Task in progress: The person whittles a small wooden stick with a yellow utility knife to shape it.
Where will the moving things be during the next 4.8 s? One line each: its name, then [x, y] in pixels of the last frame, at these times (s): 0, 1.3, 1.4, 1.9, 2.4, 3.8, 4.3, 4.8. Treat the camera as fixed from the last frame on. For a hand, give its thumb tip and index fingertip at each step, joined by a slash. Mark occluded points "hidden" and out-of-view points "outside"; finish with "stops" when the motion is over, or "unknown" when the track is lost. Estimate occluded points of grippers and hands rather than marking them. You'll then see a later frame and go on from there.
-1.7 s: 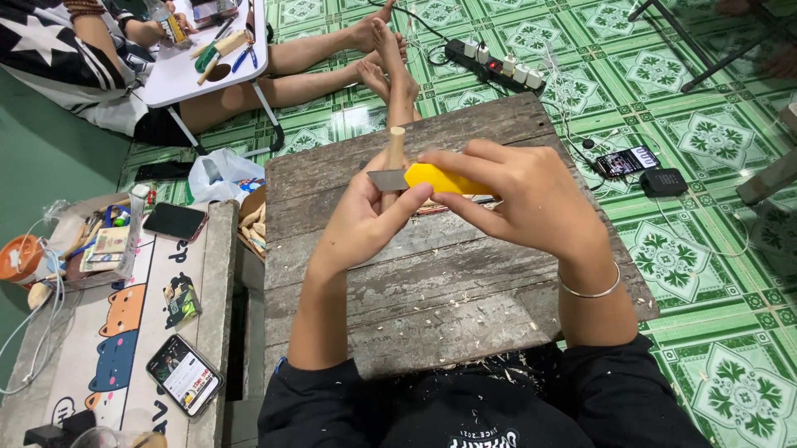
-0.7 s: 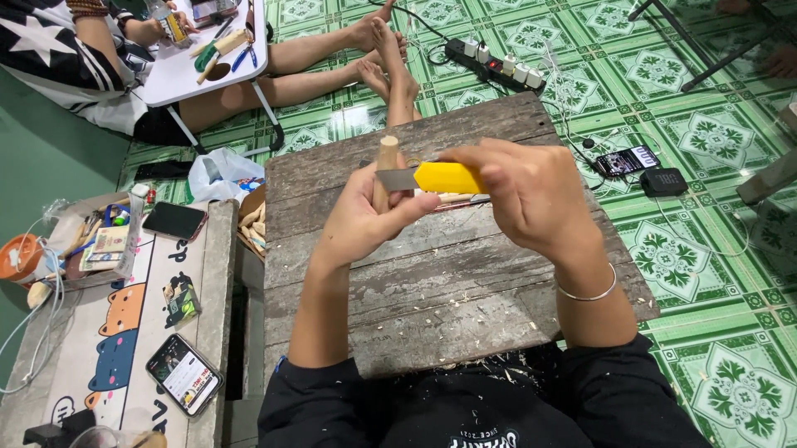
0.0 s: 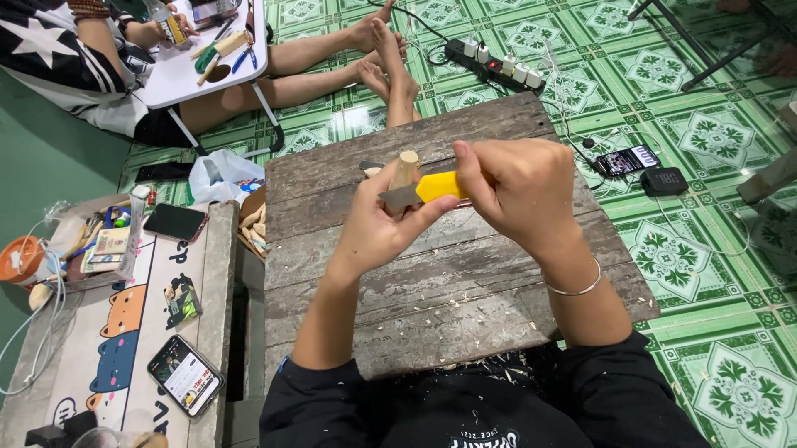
yellow utility knife: [443, 187] [455, 178] [454, 178] [449, 178] [455, 174] [439, 167] [437, 160] [418, 151]
small wooden stick: [402, 184] [413, 179] [413, 179] [405, 190] [418, 174] [393, 165] [389, 153] [371, 160]
left hand: [451, 202]/[424, 205] [461, 190]/[442, 194] [461, 190]/[445, 193] [450, 189]/[442, 191] [467, 185]/[441, 199] [433, 177]/[421, 183] [428, 165]/[413, 160] [409, 150]/[393, 166]
right hand: [460, 141]/[491, 190] [496, 129]/[500, 190] [495, 130]/[497, 190] [483, 132]/[487, 189] [490, 122]/[507, 183] [444, 177]/[438, 137] [437, 170]/[434, 131] [415, 168]/[418, 116]

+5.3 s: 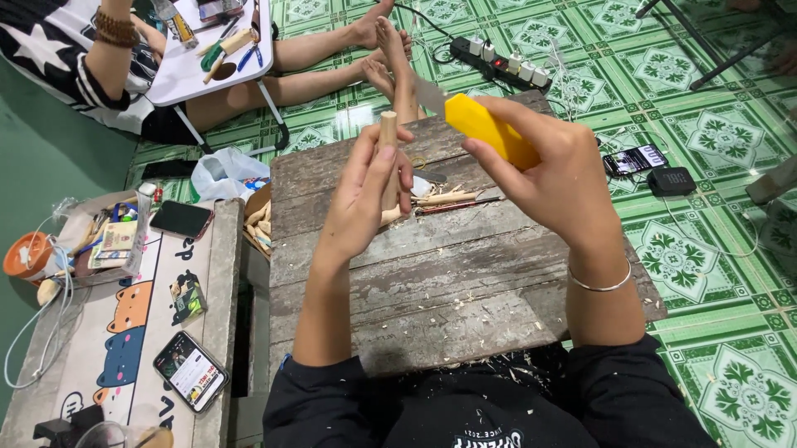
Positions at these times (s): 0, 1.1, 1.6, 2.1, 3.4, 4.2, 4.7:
yellow utility knife: [479, 123] [431, 159] [435, 175] [431, 172] [437, 186] [432, 170] [438, 170]
small wooden stick: [389, 154] [376, 155] [389, 163] [384, 161] [386, 182] [386, 177] [390, 176]
left hand: [390, 147]/[412, 133] [413, 165]/[400, 165] [425, 190]/[414, 178] [413, 174]/[405, 184] [434, 193]/[406, 187] [424, 176]/[401, 202] [430, 178]/[404, 196]
right hand: [467, 141]/[477, 97] [426, 176]/[425, 138] [435, 188]/[430, 149] [431, 185]/[427, 153] [443, 195]/[443, 168] [435, 186]/[437, 155] [443, 188]/[440, 158]

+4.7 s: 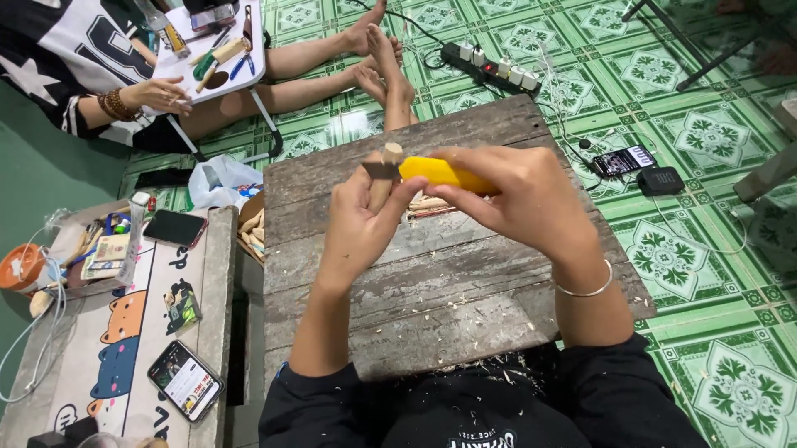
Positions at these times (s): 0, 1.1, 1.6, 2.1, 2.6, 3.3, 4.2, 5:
yellow utility knife: [431, 172] [439, 166] [424, 157] [437, 175] [430, 169] [436, 170] [421, 153] [432, 172]
small wooden stick: [384, 178] [390, 171] [378, 167] [390, 163] [378, 161] [387, 168] [374, 169] [384, 167]
left hand: [423, 179]/[397, 198] [432, 194]/[415, 180] [413, 158]/[388, 190] [437, 184]/[417, 185] [430, 171]/[407, 180] [425, 176]/[410, 178] [402, 158]/[390, 184] [427, 170]/[412, 169]
right hand: [435, 189]/[432, 160] [444, 185]/[443, 152] [430, 175]/[432, 146] [442, 188]/[444, 161] [434, 185]/[436, 157] [437, 187]/[441, 159] [427, 178]/[421, 139] [436, 188]/[431, 157]

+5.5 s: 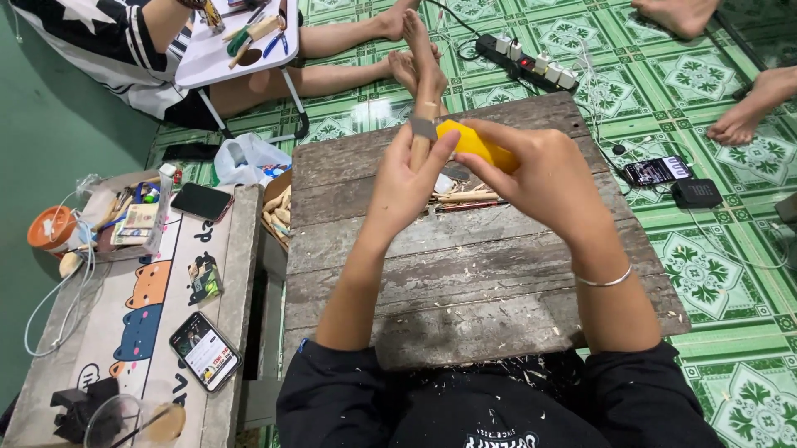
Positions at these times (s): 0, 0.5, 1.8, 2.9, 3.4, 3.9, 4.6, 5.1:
yellow utility knife: [468, 142] [481, 160] [486, 159] [475, 147] [478, 148] [476, 153] [469, 153] [473, 144]
small wooden stick: [421, 138] [429, 148] [422, 159] [419, 152] [421, 156] [424, 151] [425, 151] [425, 145]
left hand: [461, 136]/[447, 145] [472, 156]/[457, 150] [416, 163]/[445, 123] [458, 157]/[453, 142] [457, 155]/[451, 159] [463, 166]/[445, 156] [462, 160]/[444, 161] [458, 151]/[446, 144]
right hand: [469, 162]/[466, 129] [488, 172]/[483, 140] [485, 174]/[493, 141] [473, 163]/[474, 122] [476, 159]/[478, 119] [473, 163]/[474, 128] [469, 169]/[470, 138] [473, 165]/[474, 127]

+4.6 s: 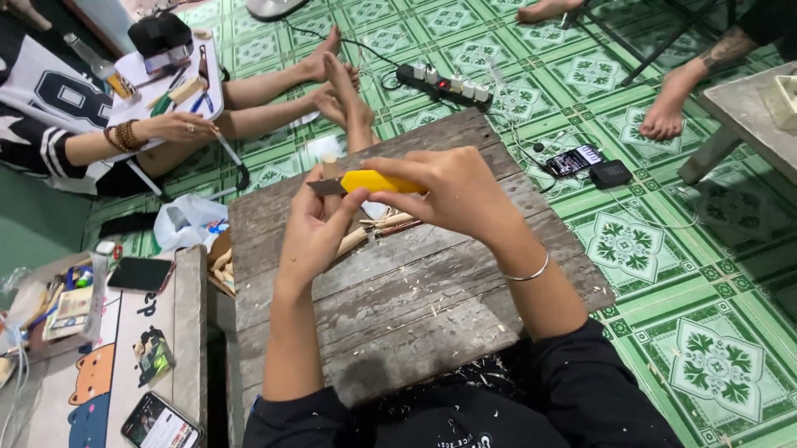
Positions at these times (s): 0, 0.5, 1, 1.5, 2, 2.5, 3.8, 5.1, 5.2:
yellow utility knife: [372, 182] [374, 173] [379, 180] [369, 178] [375, 179] [365, 168] [389, 177] [371, 174] [366, 174]
left hand: [368, 189]/[352, 192] [364, 181]/[354, 175] [370, 189]/[361, 175] [363, 185]/[355, 183] [364, 182]/[354, 183] [355, 170]/[348, 182] [379, 192]/[363, 181] [364, 177]/[352, 186] [362, 175]/[344, 194]
right hand: [376, 196]/[370, 168] [378, 192]/[371, 158] [381, 195]/[378, 167] [374, 192]/[360, 162] [377, 189]/[366, 161] [370, 185]/[356, 151] [392, 190]/[382, 163] [374, 186]/[361, 156] [371, 188]/[357, 157]

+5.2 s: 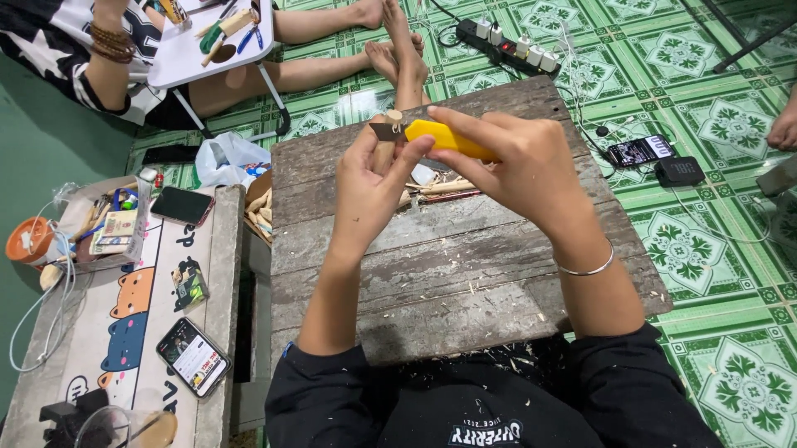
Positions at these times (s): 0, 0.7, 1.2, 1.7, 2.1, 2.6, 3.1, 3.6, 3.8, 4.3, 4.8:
yellow utility knife: [436, 136] [446, 152] [446, 142] [451, 154] [446, 131] [467, 114] [447, 138] [452, 148] [449, 142] [438, 137] [450, 150]
small wooden stick: [386, 144] [396, 148] [396, 148] [399, 149] [398, 145] [400, 134] [399, 141] [400, 141] [398, 136] [387, 135] [400, 144]
left hand: [437, 134]/[411, 153] [436, 153]/[418, 153] [444, 144]/[422, 159] [448, 159]/[422, 164] [437, 133]/[422, 163] [400, 130]/[405, 108] [431, 142]/[432, 132] [440, 153]/[425, 136] [438, 149]/[423, 136] [425, 141]/[418, 123] [438, 159]/[433, 146]
right hand: [437, 152]/[430, 116] [445, 166]/[441, 132] [449, 159]/[443, 125] [449, 169]/[446, 138] [447, 152]/[441, 113] [456, 127]/[470, 91] [444, 154]/[455, 118] [449, 159]/[452, 125] [447, 157]/[452, 121] [434, 154]/[443, 115] [446, 165]/[451, 127]

